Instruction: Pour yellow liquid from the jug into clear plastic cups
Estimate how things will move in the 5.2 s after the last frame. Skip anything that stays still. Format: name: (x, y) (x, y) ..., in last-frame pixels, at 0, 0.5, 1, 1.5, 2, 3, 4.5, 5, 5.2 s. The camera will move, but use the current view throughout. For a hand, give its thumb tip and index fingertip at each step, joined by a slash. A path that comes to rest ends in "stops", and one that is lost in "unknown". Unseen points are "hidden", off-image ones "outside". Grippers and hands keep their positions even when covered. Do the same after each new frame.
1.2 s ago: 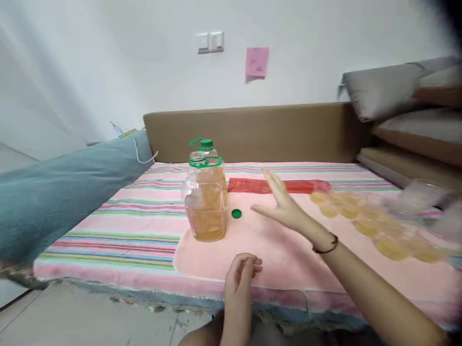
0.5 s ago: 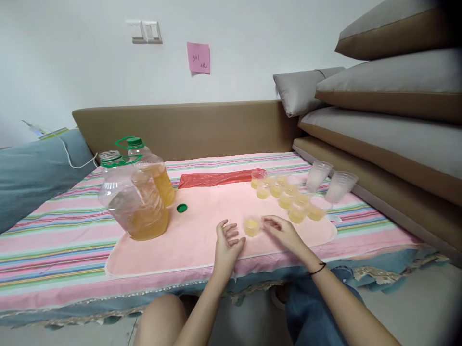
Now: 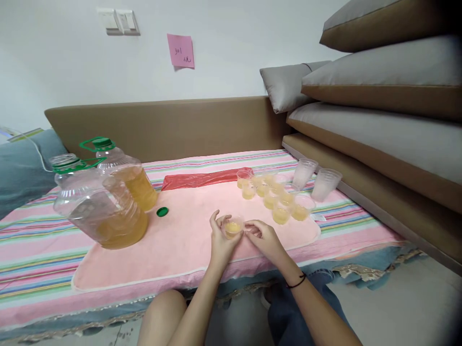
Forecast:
clear plastic cup: (233, 229) (245, 207) (253, 202) stops
left hand: (241, 230)/(220, 211) (253, 206)/(235, 191) (260, 201)/(243, 186) (261, 202)/(243, 186) (246, 213)/(226, 195) (226, 232)/(227, 227) (222, 229)/(224, 222) stops
right hand: (242, 228)/(243, 226) (255, 225)/(257, 233) (247, 230)/(249, 237) (247, 230)/(248, 237) (246, 227)/(248, 235) (341, 170)/(345, 168) (335, 168)/(343, 163) (333, 168)/(364, 156) (329, 169)/(367, 152)

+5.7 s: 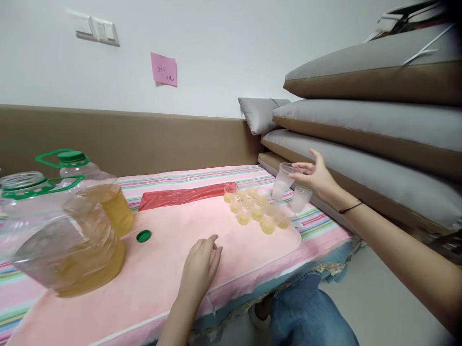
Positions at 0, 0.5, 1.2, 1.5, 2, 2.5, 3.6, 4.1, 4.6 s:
uncapped clear jug with green handle: (65, 238) (65, 238) (65, 238) (65, 238) (65, 238) (63, 252) (267, 310) (308, 319) (316, 310)
clear plastic cup: (286, 177) (225, 244) (222, 250) stops
left hand: (219, 248)/(219, 239) (192, 257)/(196, 247) (165, 277)/(172, 260) (125, 278)/(132, 261) outside outside outside/(237, 279) outside/(295, 291) unknown
right hand: (288, 175)/(308, 150) (228, 249)/(237, 208) (226, 255)/(233, 217) (197, 262)/(199, 226) (91, 277)/(112, 228) (51, 280)/(100, 216) outside/(278, 254) outside/(316, 262) (323, 314)/(307, 252)

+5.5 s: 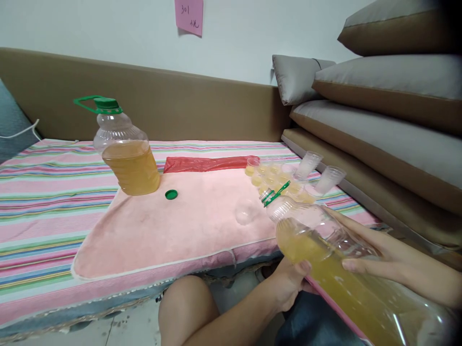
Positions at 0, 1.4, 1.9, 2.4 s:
left hand: (306, 265)/(328, 256) (293, 259)/(325, 253) stops
right hand: (338, 256)/(323, 210) (328, 251)/(312, 205) stops

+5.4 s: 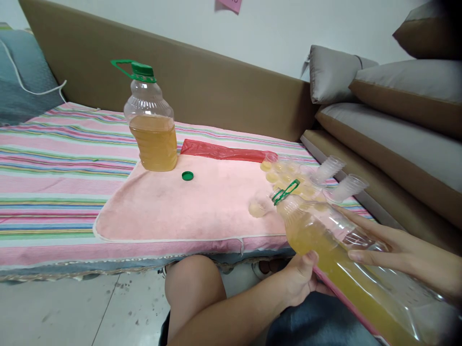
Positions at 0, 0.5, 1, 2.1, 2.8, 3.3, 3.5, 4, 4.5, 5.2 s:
uncapped clear jug with green handle: (354, 264) (353, 265) (354, 265) (353, 263) (348, 255) (301, 247) (255, 232) (160, 161) (134, 156) (145, 152)
left hand: (308, 253)/(338, 253) (310, 254)/(337, 251) (311, 253)/(338, 251) (310, 252)/(338, 250) (309, 236)/(321, 235) (272, 251)/(277, 205) (220, 257)/(232, 195) (140, 213)/(120, 178) (135, 199)/(109, 178) (210, 209)/(211, 199)

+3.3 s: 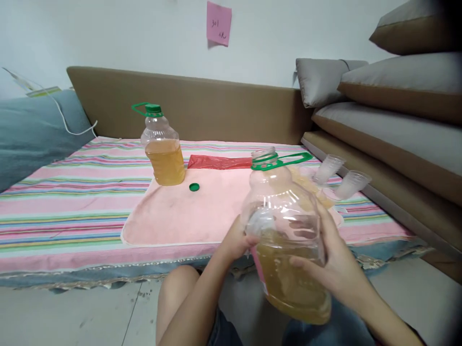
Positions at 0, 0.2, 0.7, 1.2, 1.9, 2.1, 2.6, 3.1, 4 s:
uncapped clear jug with green handle: (284, 238) (245, 228) (171, 178) (152, 176) (157, 173) stops
clear plastic cup: (259, 209) (259, 209) (259, 209) (259, 209) (259, 209) (259, 209) (260, 206) (287, 197) (291, 197)
left hand: (255, 241)/(268, 205) (216, 247)/(229, 200) (157, 217)/(142, 193) (153, 209)/(134, 194) (212, 214)/(212, 204) (243, 216)/(242, 207) (267, 211)/(258, 199) (293, 203)/(285, 191) (296, 204)/(289, 191)
right hand: (286, 253)/(311, 195) (251, 265)/(274, 194) (173, 205)/(199, 158) (153, 196)/(176, 158) (282, 186)/(281, 181) (281, 202)/(278, 202) (272, 208)/(268, 206) (295, 200)/(292, 198) (298, 199)/(296, 196)

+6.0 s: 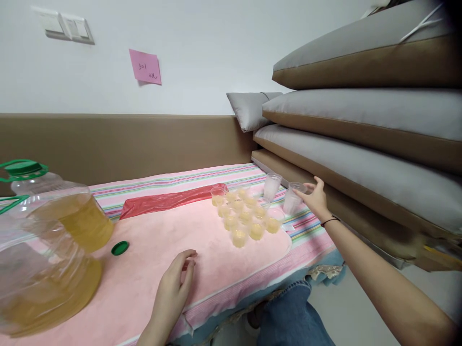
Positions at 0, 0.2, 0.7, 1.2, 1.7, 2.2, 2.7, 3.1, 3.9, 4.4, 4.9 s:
uncapped clear jug with green handle: (42, 269) (42, 269) (42, 269) (42, 269) (42, 269) (42, 269) (42, 269) (22, 287) (109, 289) (266, 319) (304, 340)
clear plastic cup: (295, 195) (298, 179) (228, 234) (196, 269) (194, 274) (192, 278) stops
left hand: (194, 261)/(197, 255) (191, 261)/(194, 254) (184, 269)/(187, 259) (180, 284)/(180, 268) (177, 280)/(174, 268) (122, 285)/(118, 278) outside outside outside/(70, 304) outside/(220, 291) outside/(270, 293)
right hand: (298, 185)/(311, 176) (295, 179)/(319, 163) (219, 250)/(234, 211) (197, 273)/(210, 235) (196, 277)/(212, 237) (187, 277)/(200, 243) (50, 310)/(84, 258) outside/(58, 250) (63, 345)/(139, 238) outside/(272, 269) outside/(314, 280)

